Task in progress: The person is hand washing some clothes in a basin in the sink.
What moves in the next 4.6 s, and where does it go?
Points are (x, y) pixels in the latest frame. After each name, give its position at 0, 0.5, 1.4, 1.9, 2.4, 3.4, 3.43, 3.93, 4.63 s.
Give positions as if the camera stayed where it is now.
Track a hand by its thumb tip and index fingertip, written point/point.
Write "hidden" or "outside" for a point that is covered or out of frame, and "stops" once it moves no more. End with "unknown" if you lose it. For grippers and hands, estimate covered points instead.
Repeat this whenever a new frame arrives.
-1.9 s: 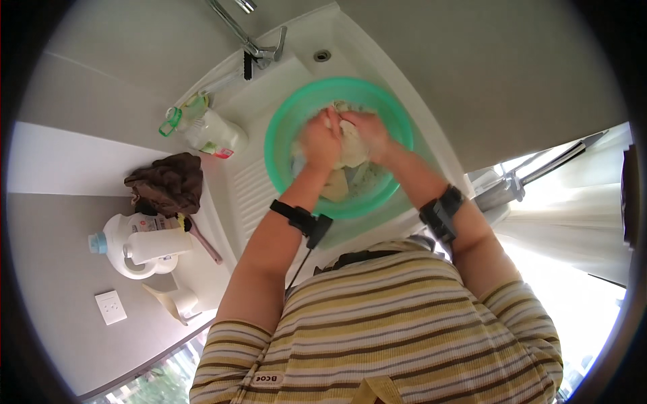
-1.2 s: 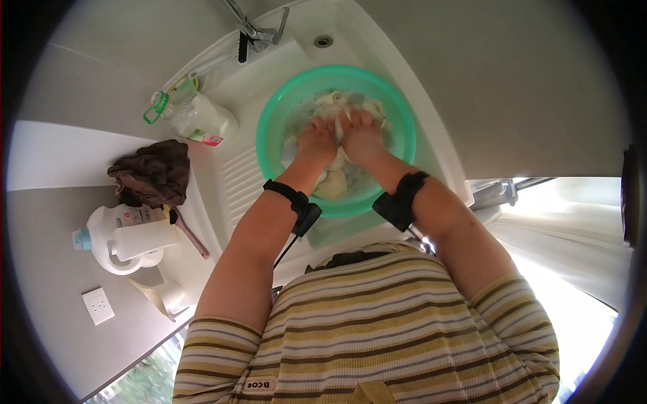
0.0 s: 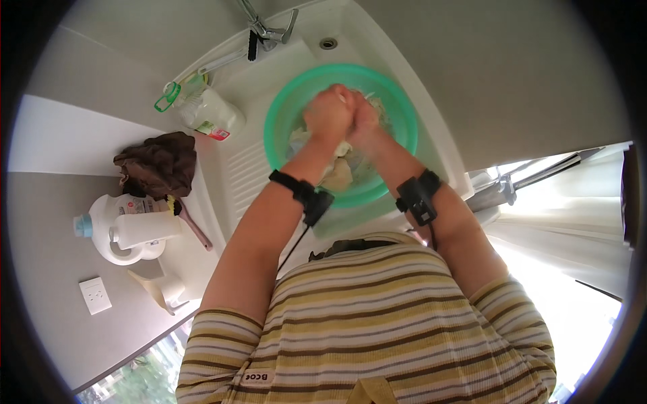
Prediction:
cream garment with light blue trim: (336, 146) (330, 130) (344, 138) (338, 138) (320, 120) (338, 129) (347, 130) (329, 131) (342, 139)
left hand: (355, 98)/(348, 97) (383, 107)/(374, 111) (348, 140)/(337, 107) (331, 107)/(329, 95) (291, 74)/(285, 58) (335, 105)/(329, 90) (350, 117)/(343, 98) (396, 122)/(386, 120) (329, 106)/(321, 85)
right hand: (352, 90)/(337, 91) (363, 106)/(348, 99) (346, 138)/(350, 103) (353, 113)/(362, 90) (366, 102)/(359, 87) (378, 66)/(357, 71) (374, 71)/(354, 76) (375, 87)/(368, 93) (357, 97)/(361, 76)

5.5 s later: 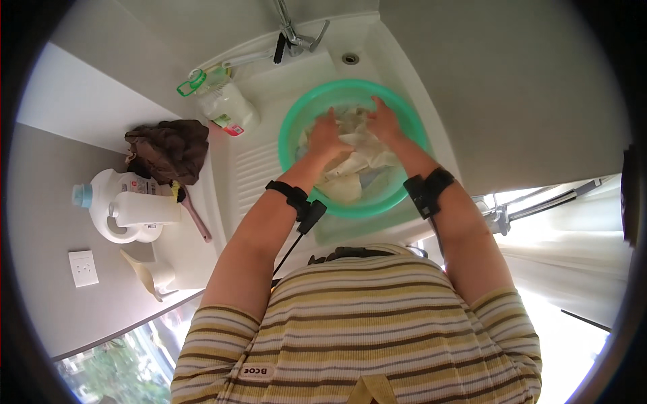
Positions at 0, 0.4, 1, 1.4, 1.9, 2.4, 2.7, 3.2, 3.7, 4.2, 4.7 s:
cream garment with light blue trim: (352, 154) (358, 143) (337, 141) (340, 139) (355, 154) (351, 150) (353, 156) (352, 152) (360, 142) (378, 101) (351, 136)
left hand: (351, 148)/(338, 109) (338, 123)/(333, 114) (388, 137)/(382, 133) (403, 138)/(392, 144) (368, 106)/(357, 108) (359, 157)/(359, 130) (356, 154)/(361, 134) (340, 116)/(333, 119) (343, 116)/(333, 103) (352, 114)/(330, 82) (330, 99)/(335, 104)
right hand: (370, 121)/(370, 101) (387, 100)/(385, 93) (382, 101)/(367, 100) (374, 119)/(363, 114) (370, 103)/(364, 107) (372, 148)/(369, 122) (372, 151)/(373, 131) (373, 152)/(376, 128) (396, 104)/(396, 106) (418, 10)/(411, 19) (381, 137)/(397, 126)

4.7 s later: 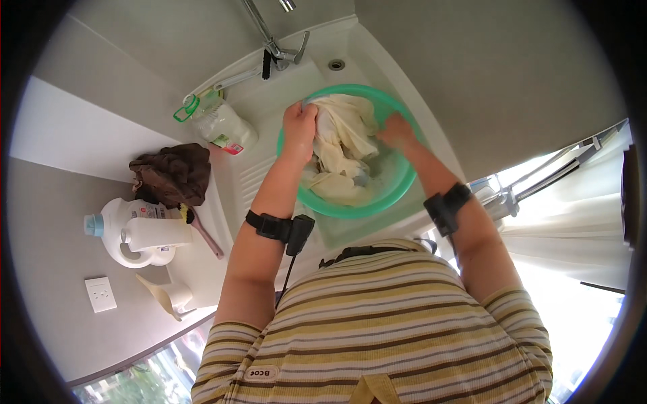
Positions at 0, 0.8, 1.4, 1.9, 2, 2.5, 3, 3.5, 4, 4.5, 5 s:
cream garment with light blue trim: (342, 139) (346, 135) (341, 131) (333, 136) (330, 138) (331, 149) (350, 151) (350, 156) (356, 151) (356, 134) (329, 147)
left hand: (314, 107)/(319, 112) (327, 112)/(306, 91) (313, 97)/(319, 90) (372, 139)/(374, 130) (372, 130)/(369, 127) (359, 112)/(353, 122) (348, 134)/(335, 125) (349, 175)/(356, 145) (348, 171)/(353, 144) (342, 120)/(332, 109) (371, 125)/(366, 124)
right hand: (373, 136)/(387, 122) (380, 79)/(376, 80) (362, 122)/(363, 98) (376, 94)/(360, 93) (368, 99)/(355, 99) (357, 111)/(352, 117) (370, 137)/(378, 119) (378, 169)/(368, 137) (383, 163)/(380, 142) (380, 108)/(375, 89) (373, 113)/(362, 112)

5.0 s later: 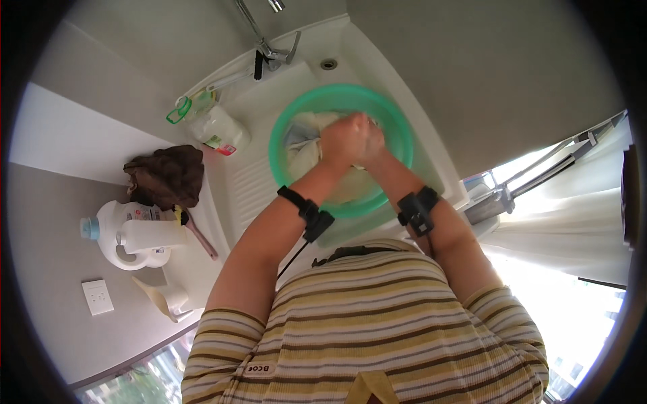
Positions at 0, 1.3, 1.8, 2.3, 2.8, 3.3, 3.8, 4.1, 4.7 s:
cream garment with light blue trim: (321, 146) (334, 151) (341, 152) (322, 147) (346, 147) (333, 143) (331, 139) (338, 122) (338, 120)
left hand: (363, 124)/(358, 123) (345, 167)/(354, 145) (338, 138)/(341, 131) (369, 129)/(364, 134) (331, 108)/(327, 115) (312, 141)/(305, 125) (347, 172)/(338, 159) (329, 129)/(324, 143) (312, 84)/(313, 65)
right hand: (365, 112)/(354, 111) (376, 165)/(378, 149) (366, 148)/(369, 135) (362, 113)/(351, 119) (359, 108)/(354, 114) (350, 192)/(349, 179) (349, 112)/(343, 100) (385, 52)/(370, 47) (370, 97)/(356, 98)

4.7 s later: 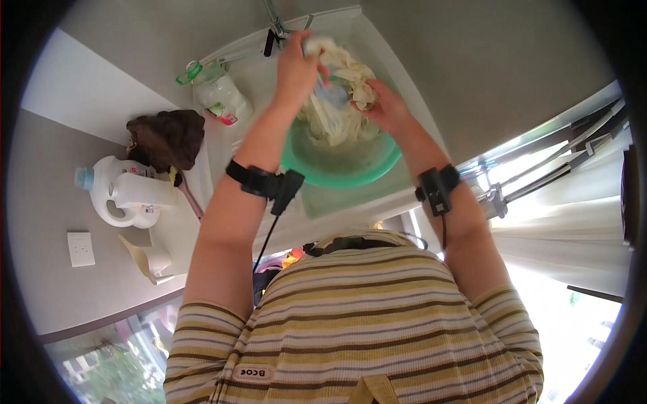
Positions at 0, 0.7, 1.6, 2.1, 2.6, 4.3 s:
cream garment with light blue trim: (336, 96) (325, 107) (339, 117) (332, 105) (329, 118) (334, 119)
left hand: (314, 57)/(317, 41) (351, 92)/(344, 99) (340, 109)/(336, 106) (357, 104)/(349, 115) (316, 99)/(310, 109) (326, 128)/(326, 112)
right hand: (369, 78)/(355, 80) (351, 90)/(336, 90) (358, 92)/(353, 92) (338, 104)/(330, 108) (338, 88)/(331, 94) (349, 107)/(344, 98)

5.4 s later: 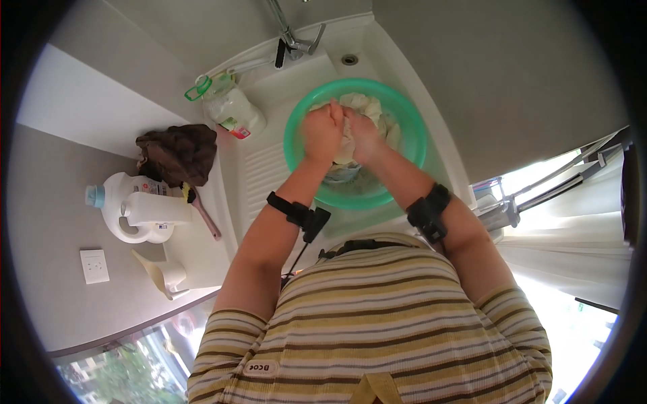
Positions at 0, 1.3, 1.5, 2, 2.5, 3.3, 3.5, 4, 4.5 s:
cream garment with light blue trim: (354, 133) (360, 129) (362, 126) (368, 122) (359, 138) (346, 100) (361, 117) (363, 121) (358, 105)
left hand: (353, 115)/(347, 123) (354, 177)/(338, 151) (357, 176)/(341, 151) (348, 162)/(341, 150) (346, 171)/(342, 147) (315, 69)/(312, 45) (352, 131)/(356, 114) (348, 111)/(345, 119) (331, 93)/(329, 105)
right hand: (345, 107)/(337, 113) (348, 165)/(338, 140) (349, 161)/(343, 133) (355, 150)/(350, 128) (366, 134)/(367, 121) (372, 113)/(347, 129) (382, 93)/(341, 102) (354, 112)/(344, 115) (365, 79)/(356, 79)

